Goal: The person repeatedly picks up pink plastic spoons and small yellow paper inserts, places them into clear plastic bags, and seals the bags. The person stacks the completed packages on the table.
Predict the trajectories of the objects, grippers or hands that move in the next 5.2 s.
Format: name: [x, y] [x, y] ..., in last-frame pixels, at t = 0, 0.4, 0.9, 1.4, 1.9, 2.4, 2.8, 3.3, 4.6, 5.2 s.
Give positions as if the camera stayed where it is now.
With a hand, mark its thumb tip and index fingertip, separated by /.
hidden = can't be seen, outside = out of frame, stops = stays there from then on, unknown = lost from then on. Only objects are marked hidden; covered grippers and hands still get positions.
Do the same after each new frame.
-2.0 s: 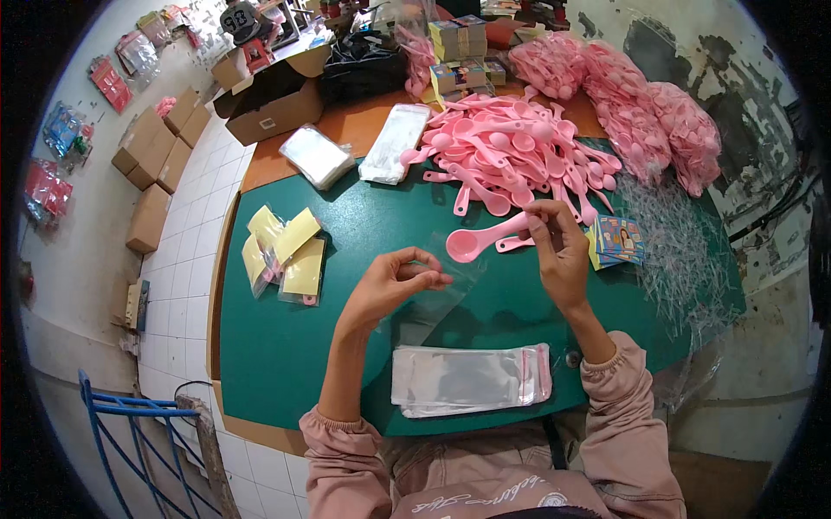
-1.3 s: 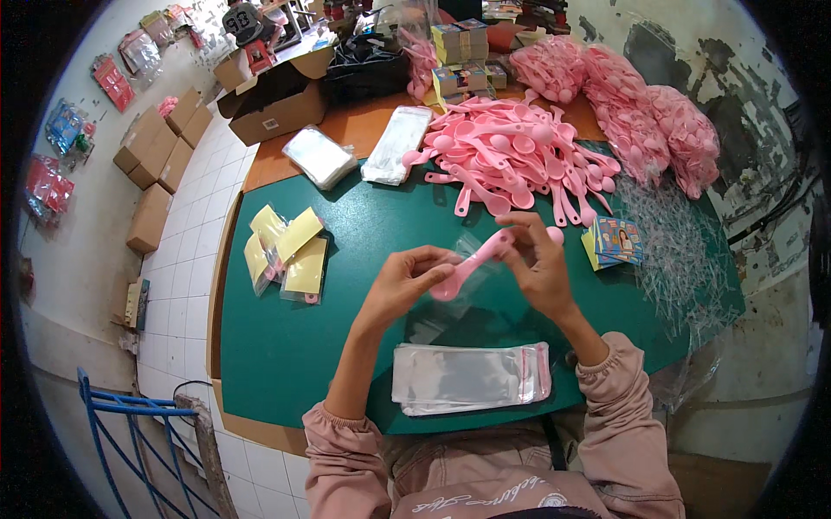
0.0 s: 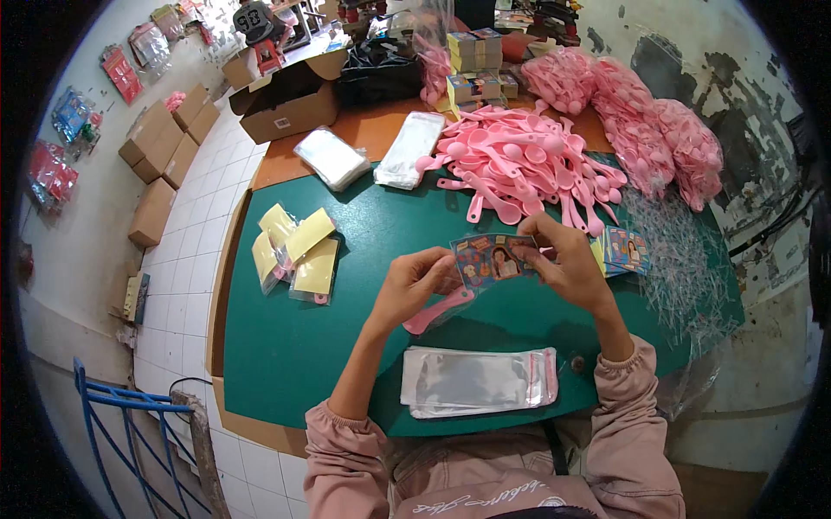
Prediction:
pink plastic spoon: [439, 309] [446, 318] [465, 290] [485, 272] [481, 272] [478, 273] [468, 284] [465, 281] [473, 284] [418, 267]
clear plastic bag: [448, 301] [462, 305] [474, 280] [464, 263] [466, 259] [465, 260] [455, 266] [453, 263] [452, 259] [401, 239]
printed card with yellow back: [493, 258] [487, 287] [474, 272] [456, 247] [462, 245] [459, 244] [453, 250] [452, 246] [451, 250] [400, 231]
left hand: [447, 258]/[459, 264] [471, 276]/[477, 263] [432, 289]/[441, 254] [442, 279]/[431, 252] [461, 298]/[447, 260] [456, 292]/[446, 257] [448, 290]/[456, 287] [432, 293]/[436, 277] [437, 285]/[432, 283] [386, 265]/[383, 244]
right hand: [519, 253]/[522, 240] [502, 286]/[501, 270] [495, 279]/[500, 273] [482, 289]/[480, 254] [480, 331]/[479, 311] [545, 306]/[549, 293] [517, 297]/[516, 251] [490, 304]/[487, 279] [484, 278]/[485, 272] [505, 254]/[498, 232]

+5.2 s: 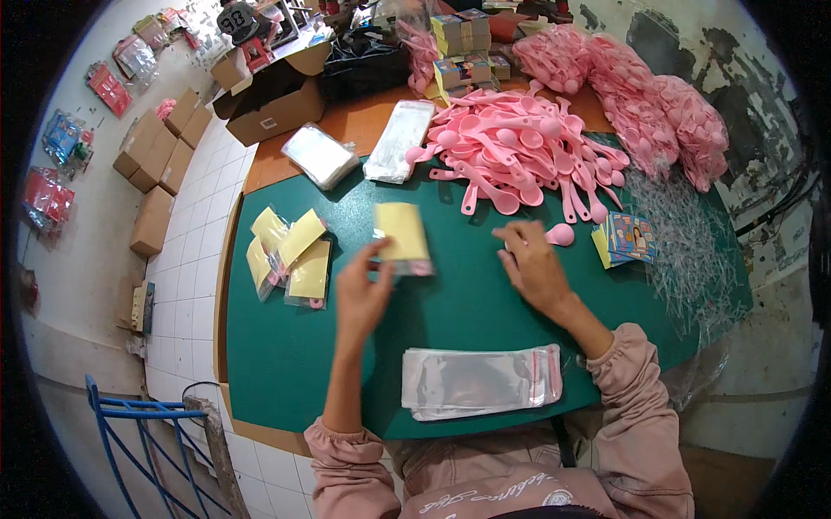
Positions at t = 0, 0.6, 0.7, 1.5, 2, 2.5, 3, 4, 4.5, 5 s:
pink plastic spoon: [419, 266] [323, 251] stops
clear plastic bag: [403, 239] [317, 224] stops
printed card with yellow back: [401, 231] [317, 216] stops
pink plastic spoon: [551, 236] [516, 223] [522, 228] [509, 280] [498, 247] [492, 257] [476, 282] [429, 302] stops
clear plastic bag: [480, 379] [475, 367] [472, 355] [459, 308] [443, 284] [454, 297] [469, 292] [450, 283] [446, 290] [445, 291]
printed card with yellow back: [631, 235] [631, 235] [631, 235] [631, 235] [631, 235] [631, 235] [631, 235] [630, 217] [505, 226] [499, 258]
left hand: [387, 264]/[385, 244] [490, 349]/[491, 331] [489, 341]/[488, 328] [452, 293]/[450, 290] [445, 270]/[446, 267] [457, 282]/[459, 274] [469, 278]/[484, 289] [453, 256]/[468, 264] [451, 253]/[465, 258] [453, 259]/[462, 265]
right hand: [506, 253]/[498, 232] [517, 228]/[517, 214] [527, 219]/[527, 210] [523, 251]/[520, 251] [528, 235]/[525, 232] [529, 238]/[524, 227] [509, 252]/[508, 239] [654, 206]/[661, 190] [540, 213]/[536, 206] [534, 236]/[529, 227]

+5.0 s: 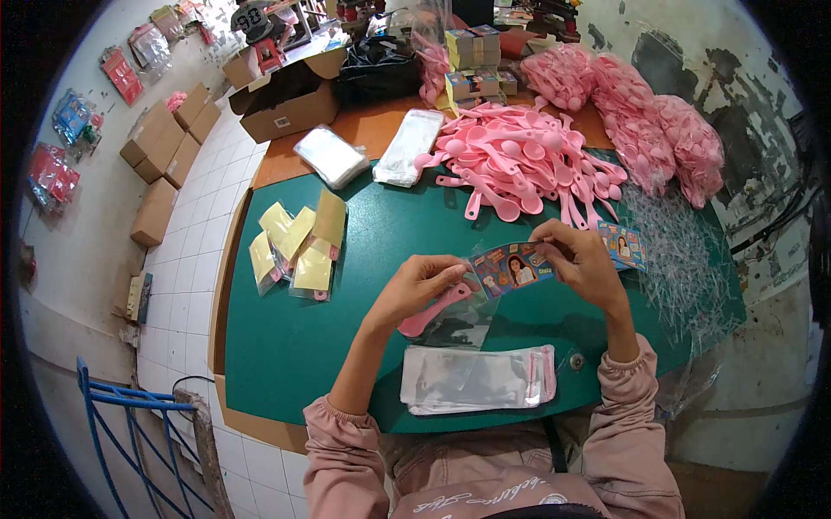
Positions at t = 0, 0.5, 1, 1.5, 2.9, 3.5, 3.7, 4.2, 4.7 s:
pink plastic spoon: [435, 309] [436, 309] [440, 303] [430, 309] [428, 331] [450, 333] [446, 336] [483, 293] [457, 270]
clear plastic bag: [452, 298] [450, 301] [451, 300] [447, 300] [454, 311] [463, 319] [463, 320] [489, 282] [444, 251]
printed card with yellow back: [513, 266] [513, 270] [509, 266] [502, 265] [486, 294] [479, 311] [482, 312] [476, 274] [441, 235]
left hand: [462, 267]/[470, 274] [464, 267]/[470, 271] [463, 261]/[467, 265] [460, 269]/[459, 268] [473, 303]/[471, 281] [482, 310]/[481, 259] [475, 309]/[470, 265] [446, 298]/[451, 257] [436, 281]/[423, 257]
right hand: [543, 249]/[538, 240] [545, 249]/[536, 242] [542, 251]/[535, 241] [537, 254]/[524, 243] [504, 285]/[505, 275] [486, 300]/[484, 286] [491, 303]/[487, 289] [511, 278]/[510, 274] [467, 298]/[459, 272]

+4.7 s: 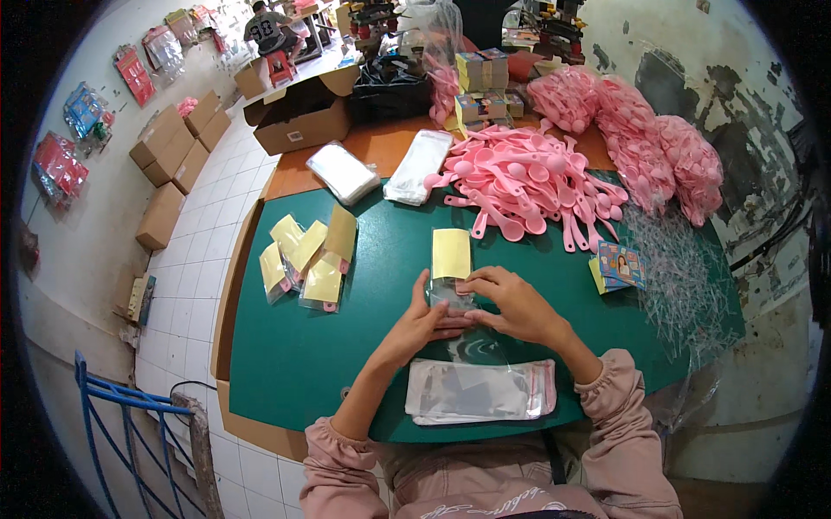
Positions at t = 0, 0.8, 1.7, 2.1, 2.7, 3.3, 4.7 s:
pink plastic spoon: [464, 287] hidden [479, 287] [479, 299] [487, 301] [470, 301] [360, 267]
clear plastic bag: [452, 269] [457, 275] [462, 275] [468, 278] [468, 277] [457, 276] [355, 242]
printed card with yellow back: [451, 253] [455, 262] [457, 262] [468, 265] [467, 269] [455, 268] [356, 236]
clear plastic bag: [475, 340] [475, 340] [475, 340] [475, 340] [475, 340] [475, 340] [451, 323]
left hand: [444, 297]/[431, 274] [444, 306]/[434, 267] [442, 317]/[456, 312] [455, 313]/[452, 301] [457, 310]/[448, 307] [440, 305]/[436, 278] [466, 289]/[455, 257]
right hand: [473, 314]/[466, 289] [466, 337]/[467, 325] [490, 307]/[493, 296] [483, 323]/[490, 309] [489, 292]/[493, 294] [484, 286]/[484, 279] [528, 238]/[524, 234]

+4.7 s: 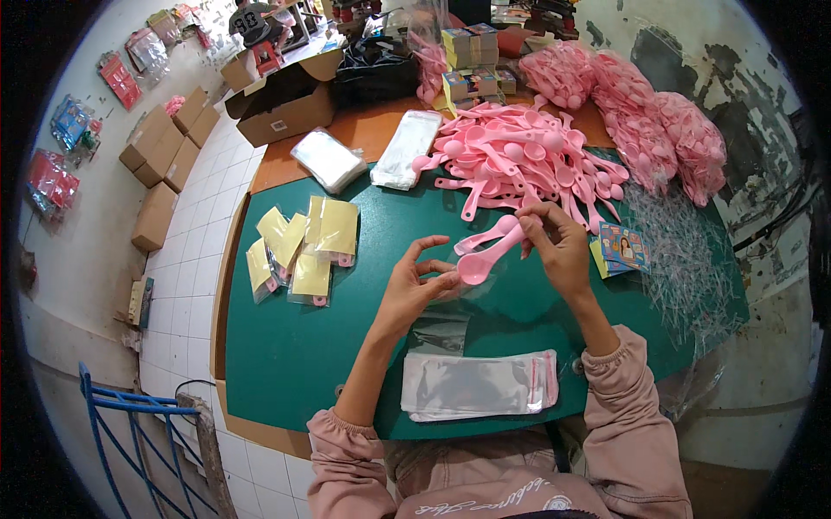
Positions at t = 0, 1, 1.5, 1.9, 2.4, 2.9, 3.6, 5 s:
clear plastic bag: [444, 314] [437, 275] [463, 299] [460, 311] [480, 283] [443, 274] stops
pink plastic spoon: [496, 250] [428, 294] [450, 308] [443, 326] [466, 294] [466, 284] [460, 284] [456, 286]
printed card with yellow back: [622, 245] [623, 248] [526, 252] [484, 288] [478, 273] [435, 258] stops
left hand: [459, 277]/[447, 243] [428, 239]/[453, 248] [467, 263]/[479, 272] [482, 282]/[489, 265] [432, 301]/[435, 259] [428, 282]/[424, 259] [438, 309]/[408, 256] [435, 296]/[440, 263]
right hand: [523, 221]/[518, 216] [637, 242]/[646, 239] [553, 240]/[552, 228] [501, 292]/[500, 274] [503, 279]/[506, 277] [472, 309]/[463, 278] [474, 329]/[461, 324] [673, 217]/[668, 198]

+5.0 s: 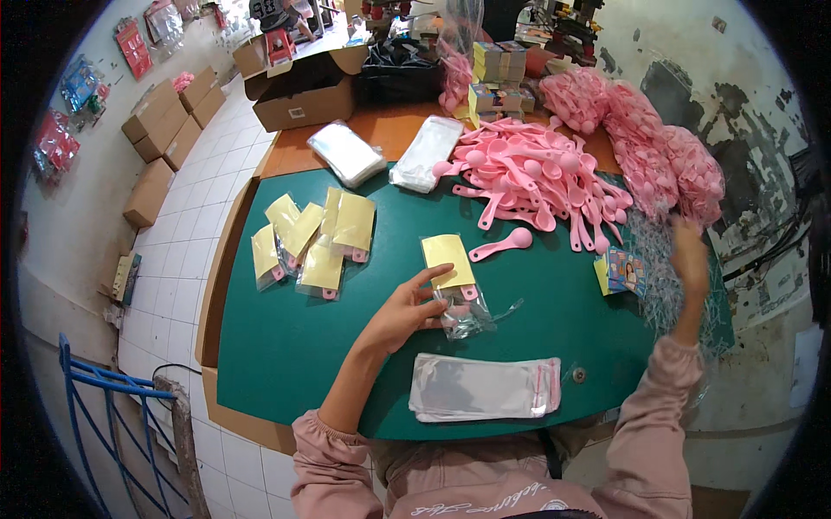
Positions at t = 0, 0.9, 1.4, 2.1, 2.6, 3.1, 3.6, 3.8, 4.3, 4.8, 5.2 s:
clear plastic bag: [454, 282] [452, 271] [451, 272] [341, 219] stops
pink plastic spoon: [467, 291] [474, 296] [473, 296] [363, 245] [365, 237] stops
printed card with yellow back: [447, 261] [450, 264] [449, 264] [338, 215] stops
pink plastic spoon: [501, 245] [501, 245] [501, 245] [501, 245] [501, 245] [493, 256] [558, 352] [557, 358] [554, 308] [524, 323] [463, 315]
clear plastic bag: hidden hidden hidden [487, 392] [487, 392] [483, 382] [480, 382] [485, 377] [480, 344] [500, 337] [475, 299]
left hand: [447, 299]/[453, 267] [445, 310]/[439, 307] [445, 299]/[430, 296] [342, 253]/[330, 231] [503, 374]/[504, 352] [502, 355]/[502, 346] [504, 357]/[508, 357] [502, 358]/[507, 351] [497, 319]/[498, 300] [510, 318]/[514, 327] [470, 258]/[494, 272]
right hand: [674, 243]/[671, 224] [476, 296]/[482, 295] [477, 290]/[478, 282] [525, 322]/[518, 307] [689, 191]/[688, 180] [501, 263]/[488, 247] [570, 320]/[554, 323] [570, 325]/[562, 323] [593, 291]/[597, 287] [556, 294]/[559, 289] [634, 261]/[641, 254]

